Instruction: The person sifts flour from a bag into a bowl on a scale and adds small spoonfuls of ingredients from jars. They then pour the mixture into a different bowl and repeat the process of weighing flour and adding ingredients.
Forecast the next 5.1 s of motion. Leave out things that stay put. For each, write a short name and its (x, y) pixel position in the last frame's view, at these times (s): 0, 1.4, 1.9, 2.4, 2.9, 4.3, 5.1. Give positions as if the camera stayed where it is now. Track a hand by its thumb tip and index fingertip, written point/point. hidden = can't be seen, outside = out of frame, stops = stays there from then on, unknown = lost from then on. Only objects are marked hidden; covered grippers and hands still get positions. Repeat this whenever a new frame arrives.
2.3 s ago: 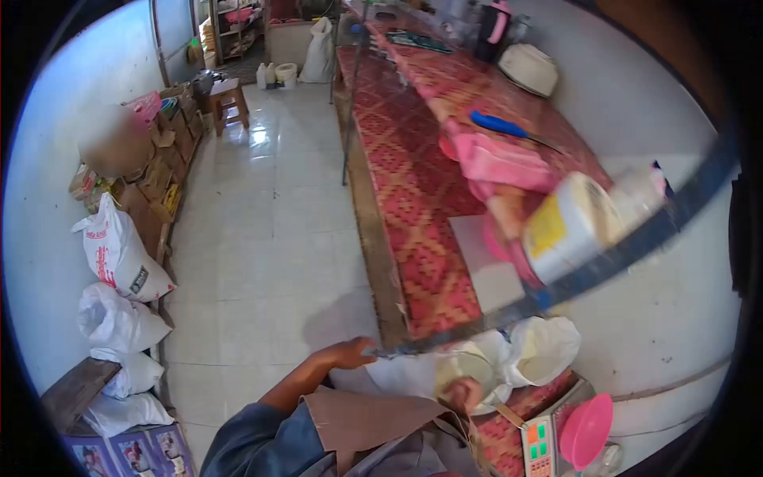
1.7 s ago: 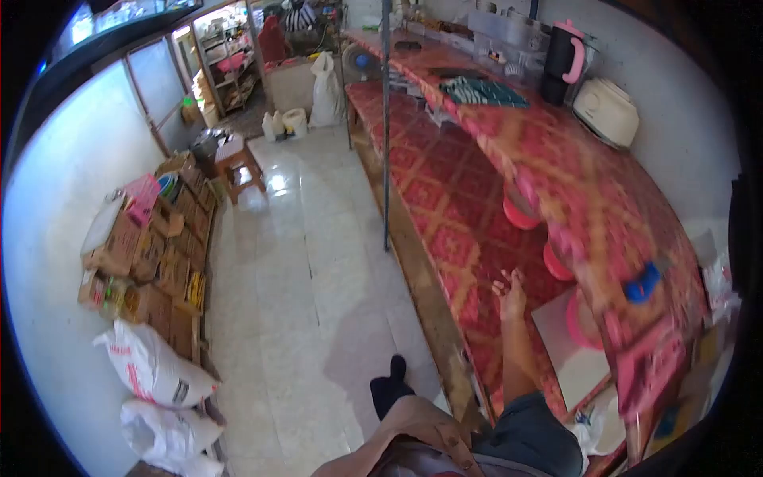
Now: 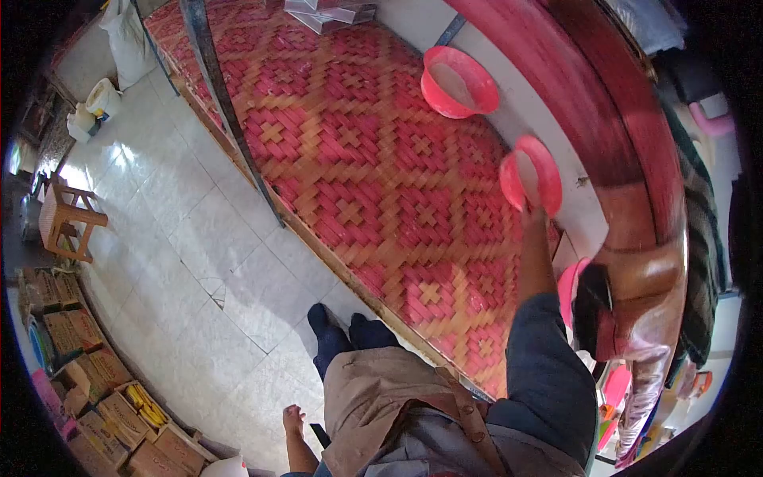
coral-red plastic bowl: (531, 178) (511, 144) (484, 127) (484, 127) hidden hidden hidden
left hand: (297, 408)/(296, 406) (275, 393)/(273, 391) (264, 367)/(263, 365) (270, 380)/(268, 377) (301, 412)/(299, 409) (595, 450)/(595, 446) (599, 458)/(589, 447)
right hand: (526, 202)/(535, 199) (526, 169)/(516, 167) (467, 104)/(450, 110) (480, 165)/(468, 159) (542, 246)/(536, 244) outside/(515, 474) (560, 411)/(559, 406)

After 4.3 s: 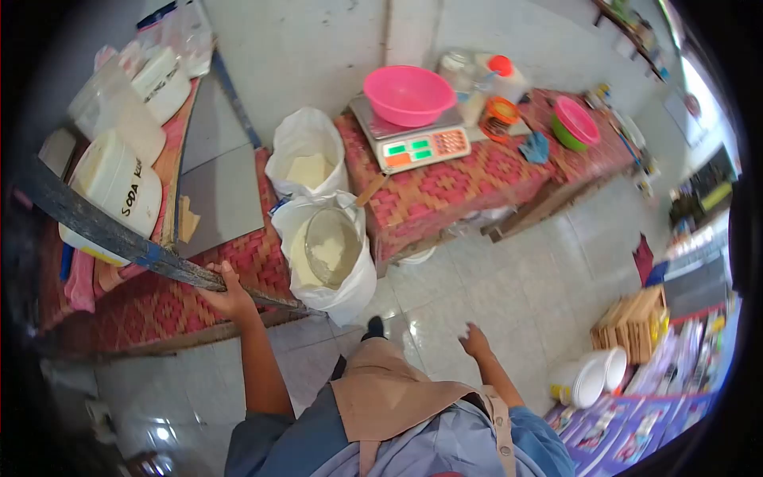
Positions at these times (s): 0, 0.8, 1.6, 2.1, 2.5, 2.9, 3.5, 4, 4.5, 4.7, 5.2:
metal sieve with wooden handle: (331, 247) (304, 226) (287, 206) (294, 234) (293, 239) (314, 227) (325, 203) (380, 61) (431, 43) stops
left hand: (222, 266)/(211, 265) (215, 272)/(211, 277) (214, 276)/(210, 278) (217, 276)/(215, 280) (215, 277)/(213, 279) (211, 274)/(211, 274) (213, 274)/(212, 274) (213, 280)/(215, 284) stops
right hand: (460, 340)/(468, 324) (340, 233)/(340, 229) (342, 223)/(339, 220) (335, 252)/(337, 250) (348, 249)/(350, 240) (359, 243)/(364, 231) (378, 221)/(377, 207) (433, 133)/(430, 129) (460, 100)/(474, 103) (455, 98)/(468, 101) (458, 94)/(473, 98)

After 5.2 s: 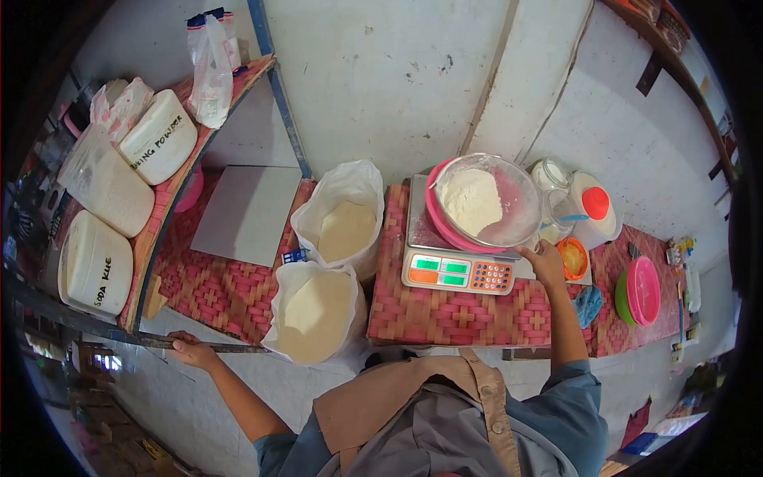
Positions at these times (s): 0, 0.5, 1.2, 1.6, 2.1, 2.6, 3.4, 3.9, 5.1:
metal sieve with wooden handle: (488, 200) (495, 194) (498, 193) (499, 193) (492, 196) (495, 195) (495, 196) (495, 197) (318, 309)
right hand: (518, 248)/(534, 256) (516, 249)/(533, 259) (518, 246)/(536, 257) (517, 249)/(537, 258) (513, 250)/(534, 257) (512, 249)/(530, 254) (512, 251)/(534, 256) (510, 253)/(530, 256) (347, 300)/(341, 281)

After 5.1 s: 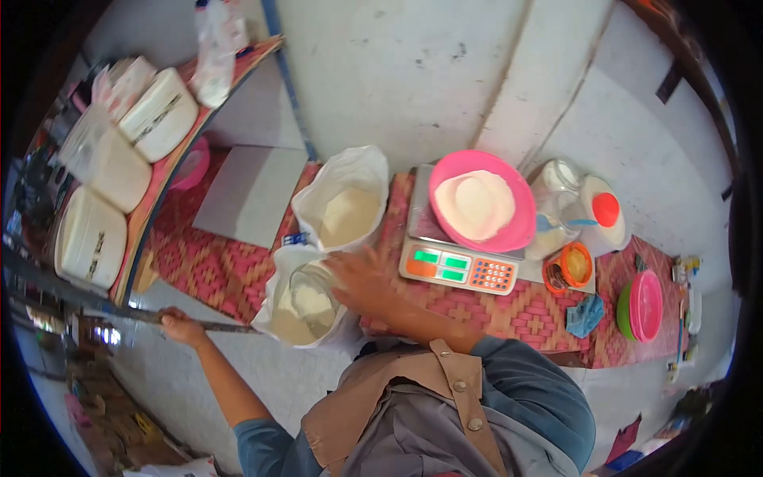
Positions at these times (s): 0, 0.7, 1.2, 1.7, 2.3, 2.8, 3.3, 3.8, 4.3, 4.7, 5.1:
blue plastic spoon: (578, 223) (568, 210) (577, 218) (596, 220) (534, 233) (603, 212) (574, 217) (593, 226) (536, 234) (561, 192) (580, 168)
right hand: (337, 287)/(332, 267) (582, 200)/(581, 199) (585, 209)/(582, 215) (629, 215)/(620, 216) (560, 256)/(556, 249) (628, 233)/(622, 229) (585, 203)/(580, 210) (630, 229)/(621, 229) (555, 260)/(555, 249) (584, 240)/(584, 232) (591, 162)/(590, 160)

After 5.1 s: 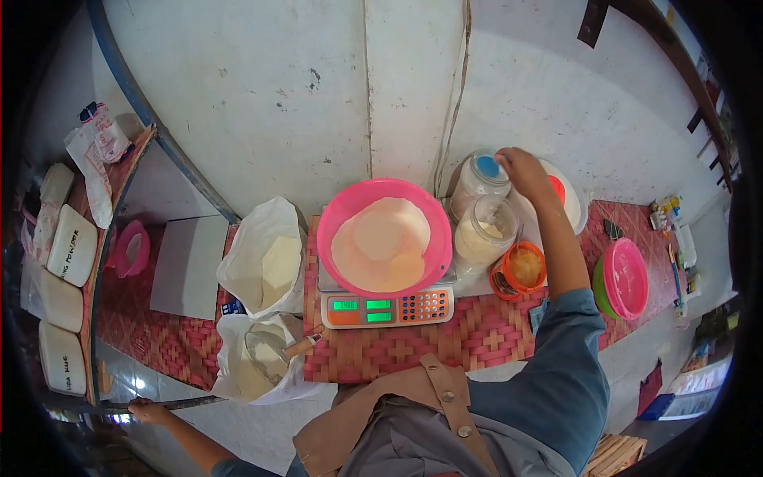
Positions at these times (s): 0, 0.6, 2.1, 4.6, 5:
blue plastic spoon: (494, 163) (512, 159) (517, 233) (510, 224) (510, 224)
right hand: (505, 153)/(504, 150) (533, 139)/(526, 148) (546, 246)/(547, 240) unknown

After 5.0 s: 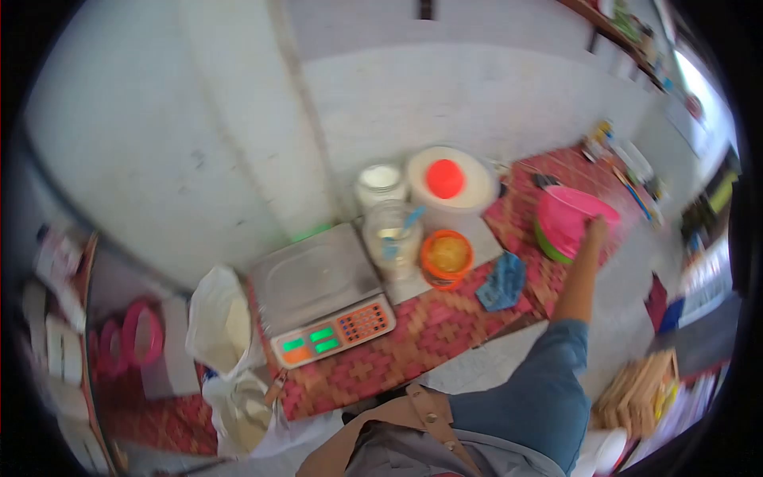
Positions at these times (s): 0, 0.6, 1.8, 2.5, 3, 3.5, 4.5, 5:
metal sieve with wooden handle: (250, 409) (250, 409) (250, 409) (245, 418) (235, 405) (231, 423) (228, 434) (233, 428)
pink plastic bowl: (577, 217) (287, 256) (301, 277) stops
right hand: (593, 214)/(590, 217) (343, 263)/(345, 259) (374, 336)/(374, 318) (258, 403)/(261, 400) (250, 412)/(242, 399) (246, 425)/(240, 418) (256, 444)/(254, 434) (267, 445)/(270, 428)

